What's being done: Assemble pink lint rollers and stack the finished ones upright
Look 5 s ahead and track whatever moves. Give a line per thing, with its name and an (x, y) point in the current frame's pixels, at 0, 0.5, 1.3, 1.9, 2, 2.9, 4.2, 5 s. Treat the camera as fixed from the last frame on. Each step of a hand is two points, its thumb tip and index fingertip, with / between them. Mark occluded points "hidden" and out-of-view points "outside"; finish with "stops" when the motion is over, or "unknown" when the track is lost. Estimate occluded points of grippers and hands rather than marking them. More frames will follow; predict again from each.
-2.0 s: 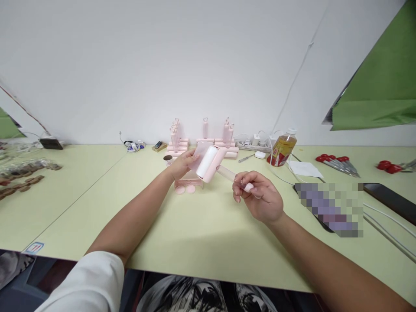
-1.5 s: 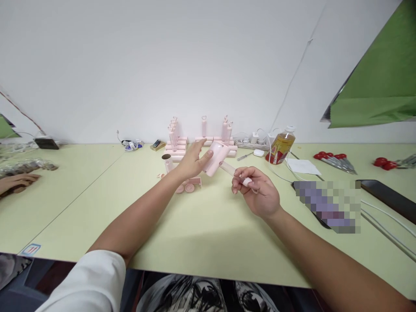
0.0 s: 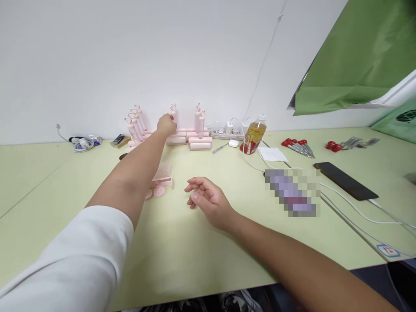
white adhesive roll: (124, 158) (124, 158) (124, 158) (125, 161) (123, 154) (197, 192) (188, 203) (192, 209)
round pink end cap: (159, 191) (159, 191) (159, 191) (159, 191) (159, 191) hidden (181, 191) (188, 189)
left hand: (173, 128)/(173, 120) (169, 113)/(162, 107) (133, 156)/(130, 155) (130, 152)/(125, 146) (129, 144)/(121, 137) (162, 196)/(161, 203) (181, 195)/(181, 192) (153, 188)/(159, 187)
right hand: (192, 195)/(187, 184) (190, 197)/(187, 186) (188, 199)/(186, 192) (188, 199)/(186, 193) (188, 198)/(185, 192) (192, 187)/(194, 184) (183, 208)/(184, 199) (185, 202)/(186, 189)

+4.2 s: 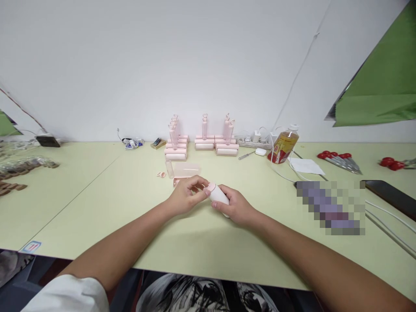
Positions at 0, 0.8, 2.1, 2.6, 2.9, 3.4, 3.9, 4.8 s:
white adhesive roll: (219, 196) (223, 200) (223, 184) (222, 186) (226, 185) (220, 186) (218, 195) (215, 208)
round pink end cap: hidden hidden (203, 182) (206, 179) (211, 179) (204, 188) (211, 210) hidden
pink roller head frame: (177, 181) (177, 181) (177, 181) (177, 181) (177, 181) (196, 182) (200, 210) (205, 215)
left hand: (210, 191)/(210, 188) (185, 183)/(189, 183) (204, 181)/(196, 187) (200, 180)/(199, 170) (204, 195)/(212, 177) (190, 189)/(194, 183) (200, 195)/(203, 189) (200, 199)/(205, 195)
right hand: (211, 203)/(211, 196) (214, 198)/(214, 187) (230, 178)/(232, 181) (229, 182)/(227, 181) (231, 181)/(230, 179) (229, 185)/(230, 177) (221, 182)/(221, 185) (212, 193)/(210, 192)

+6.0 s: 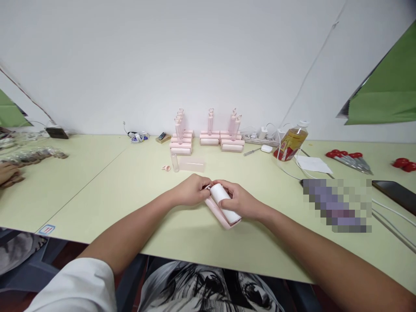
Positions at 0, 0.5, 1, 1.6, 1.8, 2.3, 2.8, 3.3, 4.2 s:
white adhesive roll: (225, 203) (225, 198) (225, 201) (226, 195) (233, 185) (236, 184) (234, 182) (232, 178) (232, 178)
pink roller head frame: (217, 212) (221, 210) (222, 214) (218, 200) (225, 190) (229, 189) (227, 185) (224, 179) (224, 179)
clear tube handle: (175, 162) (175, 162) (175, 162) (175, 162) (175, 162) (174, 162) (214, 183) (219, 195) (224, 204)
left hand: (206, 193)/(210, 196) (217, 200)/(223, 189) (226, 203)/(219, 191) (201, 170)/(199, 166) (168, 155)/(168, 149) (180, 166)/(174, 169) (206, 197)/(197, 196) (223, 215)/(216, 188) (225, 214)/(215, 201)
right hand: (221, 204)/(207, 188) (225, 204)/(215, 174) (223, 206)/(208, 181) (222, 195)/(220, 173) (227, 183)/(230, 170) (233, 179)/(235, 168) (219, 196)/(217, 180) (225, 190)/(225, 189) (217, 210)/(211, 202)

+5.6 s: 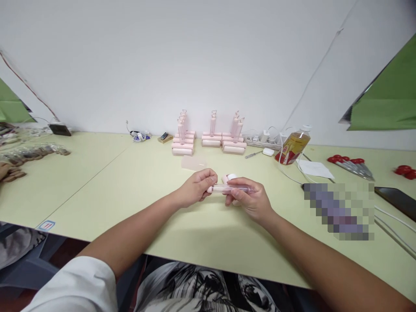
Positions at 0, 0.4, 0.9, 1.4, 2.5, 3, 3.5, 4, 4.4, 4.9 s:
white adhesive roll: (232, 178) (232, 178) (240, 186) (262, 172) (261, 175) (255, 177) (251, 181) (272, 160) (266, 149) (212, 177)
pink roller head frame: (225, 179) (225, 179) (232, 193) (248, 173) (244, 175) (240, 177) (237, 180) (249, 170) (252, 154) (214, 184)
clear tube handle: (229, 189) (221, 177) (215, 170) (215, 168) (219, 174) (220, 176) (218, 178) (227, 175) (244, 178) (224, 193)
pink heart-shaped handle cap: (209, 189) (205, 178) (199, 172) (195, 170) (198, 173) (200, 175) (200, 177) (212, 182) (238, 197) (242, 205)
left hand: (220, 177)/(214, 185) (214, 179)/(209, 176) (206, 171)/(201, 172) (202, 167)/(199, 170) (209, 178)/(205, 171) (211, 181)/(208, 176) (212, 184)/(210, 176) (224, 184)/(218, 189) (204, 173)/(202, 160) (196, 172)/(191, 162)
right hand: (230, 190)/(228, 186) (237, 172)/(239, 166) (235, 188)/(235, 171) (253, 168)/(243, 165) (245, 174)/(245, 162) (241, 175)/(241, 163) (236, 178)/(238, 167) (252, 174)/(236, 163) (238, 172)/(238, 176) (218, 197)/(220, 196)

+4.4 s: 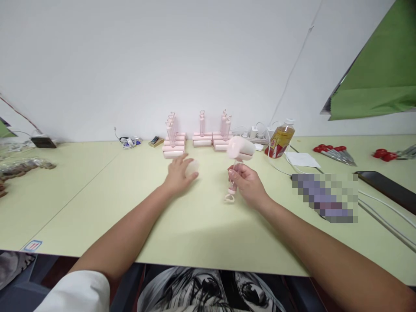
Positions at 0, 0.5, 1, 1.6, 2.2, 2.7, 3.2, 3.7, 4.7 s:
white adhesive roll: (245, 146) (200, 178) (205, 170) (214, 169) hidden hidden hidden hidden hidden
pink roller head frame: (239, 151) (207, 184) (210, 177) (217, 176) (209, 161) (203, 147) (205, 146) (201, 146) (201, 146)
clear tube handle: (235, 175) (218, 192) (221, 186) (228, 195) (209, 152) (201, 133) stops
pink heart-shaped handle cap: (230, 195) (235, 202) (239, 208) (241, 212) (212, 146) (201, 122) stops
translucent pink roller cover: (191, 166) (190, 167) (197, 163) (213, 168) hidden hidden hidden hidden hidden
pink lint roller: (223, 144) (223, 144) (223, 144) (223, 144) (223, 144) (223, 144) (223, 144) (226, 144) (220, 180)
left hand: (197, 174)/(194, 161) (189, 173)/(184, 163) (194, 165)/(193, 165) (210, 190)/(208, 166) (201, 164)/(201, 160) (199, 152)/(196, 139) (201, 146)/(193, 136) (228, 142)/(223, 139) (215, 189)/(220, 182)
right hand: (228, 170)/(230, 173) (212, 197)/(214, 196) (215, 189)/(216, 189) (216, 182)/(217, 186) (220, 176)/(213, 182) (217, 180)/(212, 184) (214, 184)/(211, 186) (213, 187)/(211, 187) (221, 176)/(211, 181)

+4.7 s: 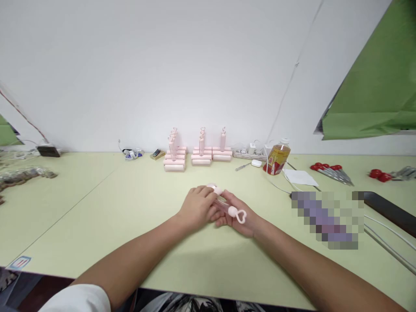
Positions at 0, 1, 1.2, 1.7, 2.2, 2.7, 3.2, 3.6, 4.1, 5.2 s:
pink lint roller: (219, 197) (213, 194) (215, 191) (208, 205) (206, 209) (207, 208) (209, 211) stops
white adhesive roll: hidden (209, 184) (211, 181) (210, 192) (210, 194) (211, 192) (213, 189) stops
round pink end cap: hidden hidden hidden hidden hidden hidden (228, 189) (231, 188) (231, 186) (235, 196)
left hand: (214, 205)/(220, 199) (181, 183)/(185, 175) (188, 176)/(190, 172) (209, 192)/(207, 191) (209, 194)/(208, 192) (212, 189)/(208, 188) (211, 196)/(205, 180) (211, 191)/(203, 185) (208, 187)/(200, 182) (207, 183)/(198, 185)
right hand: (220, 192)/(210, 197) (220, 202)/(222, 183) (220, 200)/(224, 182) (222, 197)/(224, 192) (221, 201)/(227, 196) (222, 198)/(228, 198) (224, 191)/(225, 182) (228, 184)/(231, 185) stops

